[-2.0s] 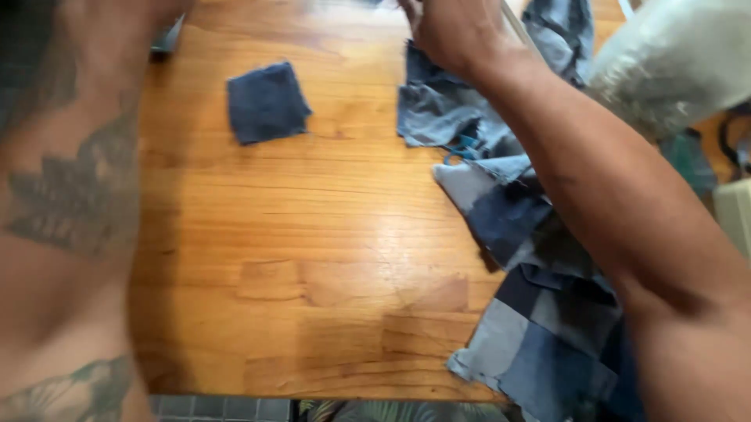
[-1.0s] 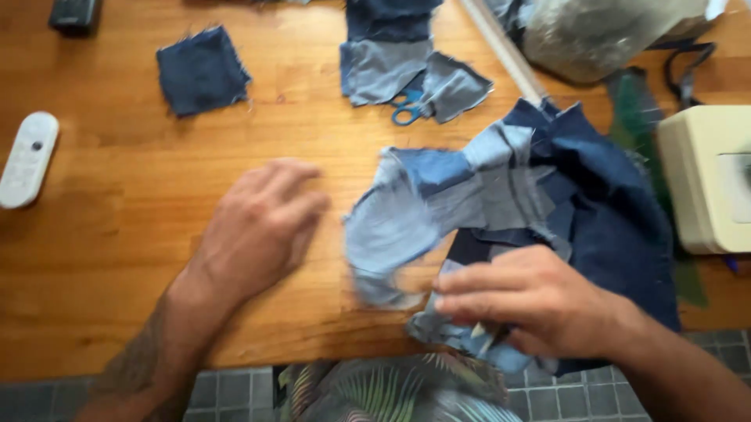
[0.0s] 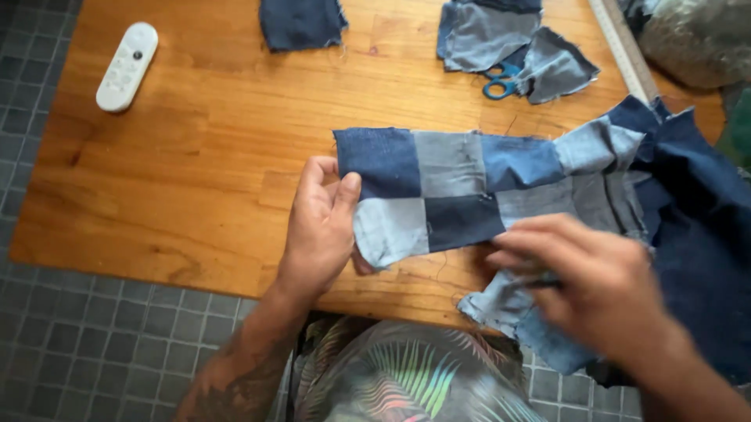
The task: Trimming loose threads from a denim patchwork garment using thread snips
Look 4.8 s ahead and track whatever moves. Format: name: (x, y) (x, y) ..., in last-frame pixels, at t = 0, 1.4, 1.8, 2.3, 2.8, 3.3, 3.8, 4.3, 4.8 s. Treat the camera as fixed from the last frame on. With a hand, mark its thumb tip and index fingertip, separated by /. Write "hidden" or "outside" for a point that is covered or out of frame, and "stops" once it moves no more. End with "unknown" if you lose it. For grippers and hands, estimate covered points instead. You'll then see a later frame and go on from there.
denim patchwork garment: (563, 211) (593, 231) (595, 231) (597, 230) (593, 226) (579, 227) (582, 230) (574, 231) (594, 229)
purple-handled thread snips: (537, 280) (508, 262) (517, 249) (529, 259) (525, 254) (500, 267) (537, 349) (470, 314) (496, 292)
left hand: (358, 176)/(352, 179) (440, 256)/(440, 259) (444, 248)/(437, 257) (430, 238)/(426, 236) (420, 252)/(432, 234) (429, 249)/(417, 173) (398, 208)/(426, 203) (421, 264)/(422, 194) (444, 265)/(463, 225)
right hand: (521, 273)/(499, 244) (458, 252)/(459, 253) (471, 245)/(469, 253) (462, 261)/(475, 235) (498, 256)/(508, 225) (451, 285)/(476, 256) (527, 339)/(482, 312) (452, 310)/(444, 286) (482, 311)/(474, 267)

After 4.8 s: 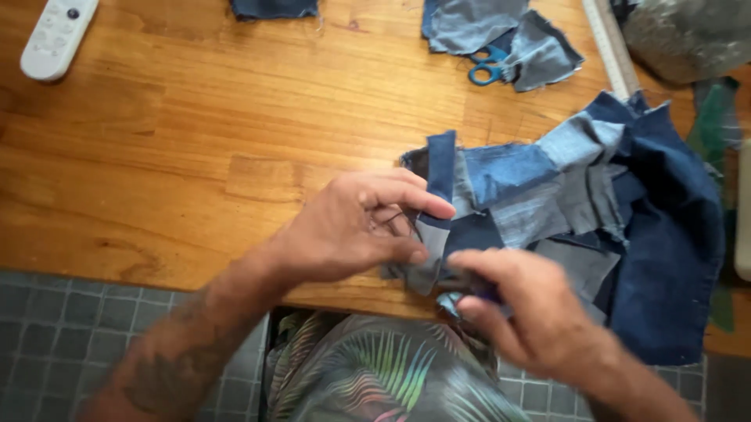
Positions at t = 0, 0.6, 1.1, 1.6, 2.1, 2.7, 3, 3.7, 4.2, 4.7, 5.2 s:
denim patchwork garment: (575, 223) (591, 235) (593, 201) (616, 200) (590, 196) (578, 193) (579, 188) (579, 196) stops
purple-handled thread snips: (479, 288) (567, 151) (566, 202) (466, 253) (548, 221) (510, 165) (485, 172) (470, 169) stops
left hand: (426, 262)/(447, 220) (451, 224)/(469, 189) (450, 165)/(452, 158) (465, 139)/(471, 139) (433, 163)/(432, 154) (436, 172)/(441, 177) (435, 163)/(448, 167) (436, 167)/(437, 172) (437, 169)/(437, 172) stops
right hand: (465, 308)/(457, 262) (504, 187)/(508, 185) (497, 196)/(500, 190) (454, 211)/(487, 237) (504, 187)/(523, 192) (477, 171)/(487, 174) (490, 187)/(488, 143) (478, 180)/(476, 155) (475, 182)/(470, 162) (475, 178)/(475, 159) (470, 182)/(472, 157)

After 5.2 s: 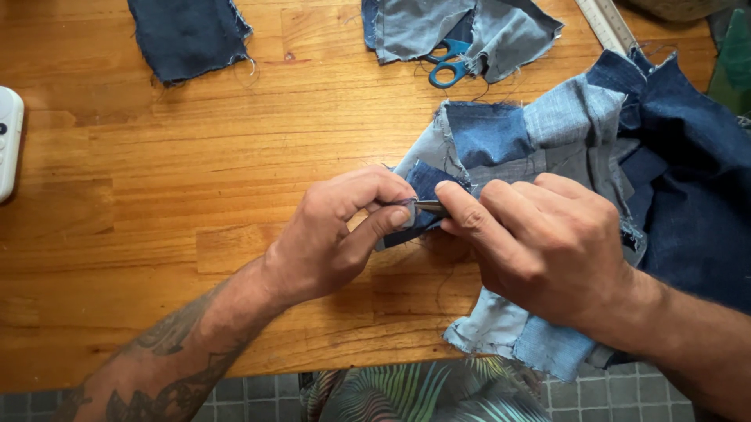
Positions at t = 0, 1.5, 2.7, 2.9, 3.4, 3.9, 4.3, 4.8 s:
denim patchwork garment: (575, 211) (591, 215) (590, 225) (589, 226) (593, 224) (600, 220) stops
purple-handled thread snips: (437, 207) (502, 163) (439, 220) (436, 222) (432, 225) (437, 226) stops
left hand: (405, 213)/(410, 214) (398, 187)/(400, 199) (397, 234)/(390, 236) (396, 234)/(391, 235) (400, 230)/(391, 235) (399, 236)/(393, 241) (394, 233)/(393, 239) (392, 236)/(395, 241)
right hand: (444, 222)/(442, 189) (454, 185)/(461, 190) (450, 230)/(446, 197) (446, 232)/(442, 197) (442, 233)/(448, 200) (447, 234)/(447, 202) stops

